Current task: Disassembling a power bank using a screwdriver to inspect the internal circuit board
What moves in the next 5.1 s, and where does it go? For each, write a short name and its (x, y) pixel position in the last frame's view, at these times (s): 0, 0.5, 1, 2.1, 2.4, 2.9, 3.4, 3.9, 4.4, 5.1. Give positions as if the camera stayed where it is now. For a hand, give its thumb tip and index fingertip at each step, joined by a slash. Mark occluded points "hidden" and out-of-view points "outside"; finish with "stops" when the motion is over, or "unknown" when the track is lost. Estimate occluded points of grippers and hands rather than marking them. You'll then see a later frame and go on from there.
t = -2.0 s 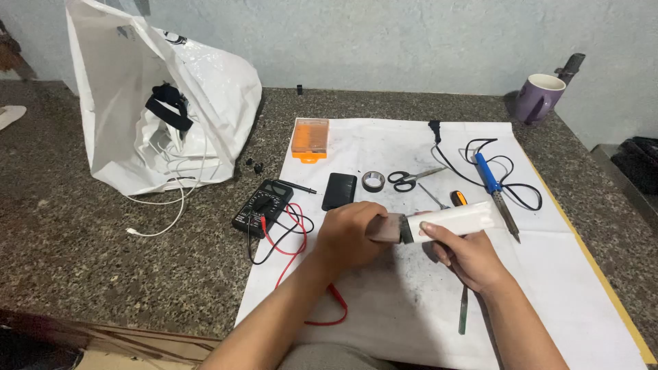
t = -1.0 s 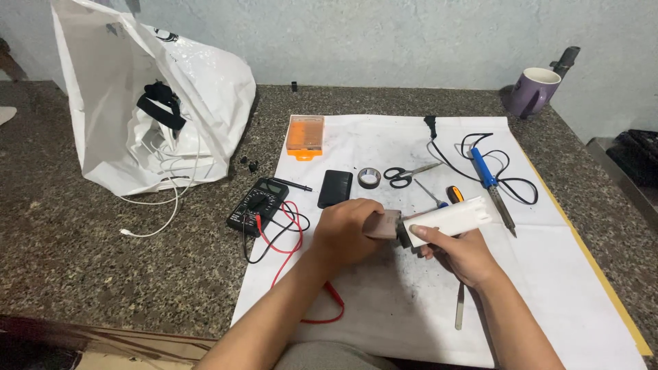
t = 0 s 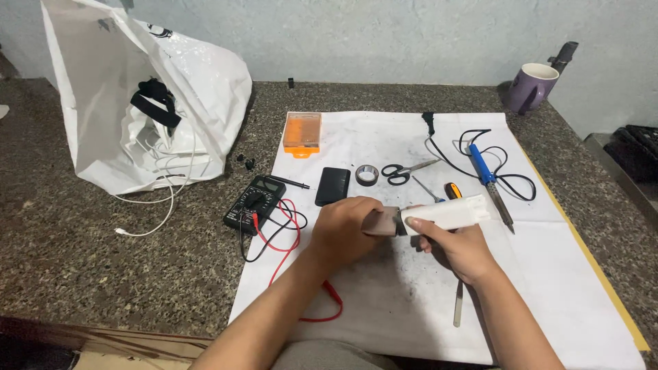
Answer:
rose-gold power bank: (380, 222) (380, 222) (367, 199) (354, 200) (357, 202) (386, 187) (381, 199) (373, 195) (374, 201) (373, 201)
white cleaning brush: (444, 216) (448, 212) (455, 208) (436, 211) (434, 211) (471, 194) (467, 198) (459, 203) (463, 204) (464, 211)
left hand: (377, 224)/(379, 214) (382, 219)/(380, 213) (385, 209)/(376, 176) (337, 163)/(327, 173) (342, 161)/(328, 174) (364, 183)/(348, 190) (375, 194)/(363, 180) (365, 188)/(351, 182) (370, 194)/(358, 187) (371, 193)/(358, 188)
right hand: (409, 222)/(412, 218) (413, 212)/(418, 222) (456, 191)/(424, 200) (434, 207)/(420, 214) (431, 206)/(418, 218) (472, 187)/(446, 196) (471, 190)/(443, 202) (457, 193)/(440, 208) (444, 198)/(437, 210) (440, 204)/(435, 212)

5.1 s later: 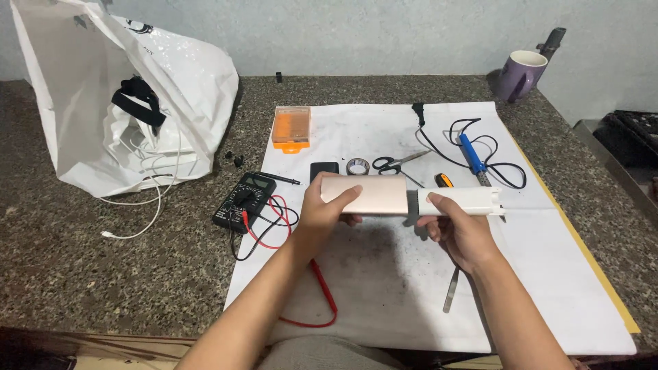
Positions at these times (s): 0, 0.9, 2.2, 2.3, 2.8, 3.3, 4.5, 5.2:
rose-gold power bank: (364, 194) (364, 193) (369, 202) (368, 201) (369, 201) (367, 195) (383, 203) (383, 202)
white cleaning brush: (455, 201) (455, 201) (459, 197) (457, 198) (455, 200) (456, 200) (444, 203) (434, 211)
left hand: (361, 187)/(349, 182) (354, 180)/(349, 182) (362, 185)/(355, 190) (359, 181)/(353, 186) (358, 183)/(354, 188) (365, 190)/(348, 179) (381, 230)/(381, 186) (384, 228)/(382, 186)
right hand: (432, 195)/(427, 204) (432, 192)/(425, 208) (438, 188)/(432, 194) (434, 189)/(426, 200) (431, 189)/(422, 211) (429, 185)/(419, 205) (411, 203)/(420, 225) (393, 215)/(413, 207)

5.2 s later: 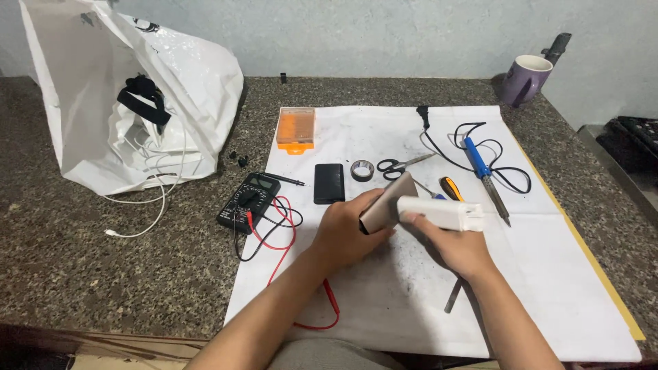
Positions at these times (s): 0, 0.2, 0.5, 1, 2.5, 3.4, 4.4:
rose-gold power bank: (388, 203) (385, 203) (384, 204) (382, 204) (365, 180) (383, 200) (379, 196)
white cleaning brush: (439, 214) (433, 218) (434, 212) (436, 208) (451, 207) (452, 212) (445, 213)
left hand: (389, 230)/(387, 187) (389, 228)/(384, 185) (392, 241)/(379, 187) (389, 233)/(375, 187) (364, 184)/(357, 183) (388, 211)/(387, 200) (386, 208)/(386, 198)
right hand: (398, 216)/(417, 209) (398, 226)/(414, 216) (402, 216)/(415, 207) (403, 208)/(424, 199) (419, 208)/(425, 221) (423, 209)/(423, 219) (408, 217)/(422, 221)

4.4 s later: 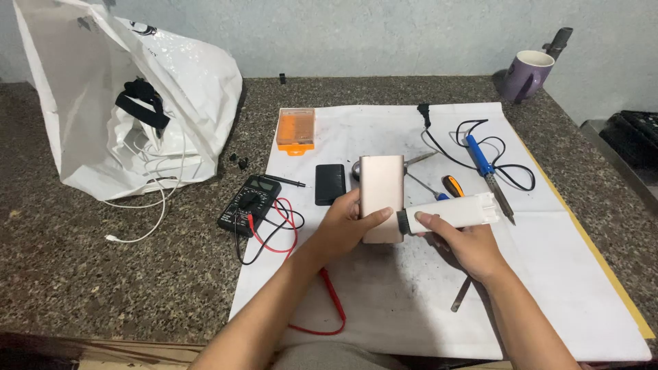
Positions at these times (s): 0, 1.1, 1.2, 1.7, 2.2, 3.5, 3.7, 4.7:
rose-gold power bank: (381, 197) (372, 196) (370, 195) (368, 195) (392, 199) (375, 197) (374, 197) (379, 209)
white cleaning brush: (449, 214) (457, 214) (457, 214) (461, 207) (484, 198) (466, 206) (467, 205) (470, 203)
left hand: (390, 209)/(389, 199) (373, 197)/(340, 166) (373, 196)/(342, 165) (360, 186)/(334, 176) (359, 185)/(352, 188) (360, 185)/(352, 177) (356, 183)/(348, 177) (373, 195)/(362, 186)
right hand: (412, 218)/(426, 222) (424, 213)/(428, 220) (424, 214)/(428, 219) (428, 201)/(433, 221) (459, 186)/(458, 195) (441, 204)/(442, 210) (444, 201)/(445, 207) (446, 199)/(447, 203)

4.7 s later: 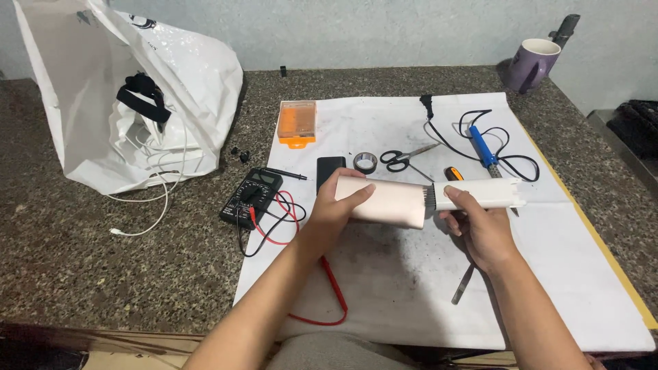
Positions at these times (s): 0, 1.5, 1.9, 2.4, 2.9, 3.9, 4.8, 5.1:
rose-gold power bank: (380, 201) (377, 194) (376, 194) (375, 191) (366, 175) (388, 205) (378, 198) (387, 188)
white cleaning brush: (473, 194) (468, 198) (468, 200) (470, 196) (471, 192) (473, 208) (435, 218) (443, 212)
left hand: (374, 187)/(364, 178) (365, 178)/(355, 175) (362, 175)/(353, 174) (350, 169)/(352, 171) (367, 177)/(352, 170) (389, 208)/(392, 188) (386, 198)/(392, 184) (384, 192)/(386, 182)
right hand: (448, 191)/(449, 195) (441, 194)/(444, 197) (443, 198)/(442, 203) (446, 192)/(445, 198) (444, 185)/(444, 192) (439, 204)/(446, 205) (399, 213)/(413, 213) (411, 215)/(425, 214)

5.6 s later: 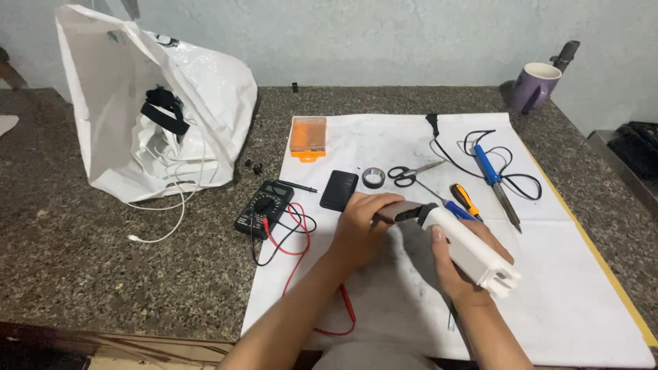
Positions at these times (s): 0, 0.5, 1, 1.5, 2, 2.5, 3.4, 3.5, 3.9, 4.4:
rose-gold power bank: (399, 213) (401, 216) (400, 217) (399, 213) (407, 214) (404, 208) (377, 205) (369, 212) (361, 200) (384, 209)
white cleaning brush: (467, 250) (468, 240) (469, 244) (465, 239) (440, 253) (483, 234) (473, 224) (474, 221) (439, 240) (439, 240)
blue-handled screwdriver: (450, 207) (450, 207) (450, 207) (450, 207) (450, 207) (450, 207) (450, 207) (450, 207) (450, 207) (468, 209)
left hand: (396, 213)/(401, 200) (395, 208)/(404, 199) (395, 213)/(404, 205) (395, 212)/(403, 203) (392, 213)/(402, 205) (396, 207)/(406, 197) (387, 185)/(378, 183) (390, 199)/(370, 191) (387, 201)/(377, 182) (399, 210)/(403, 180)
right hand: (432, 227)/(446, 222) (430, 223)/(434, 240) (432, 227)/(448, 226) (435, 228)/(434, 227) (400, 243)/(407, 247) (447, 213)/(461, 221) (436, 219)/(456, 207) (448, 226)/(469, 208) (487, 236)/(493, 219) (479, 227)/(492, 224)

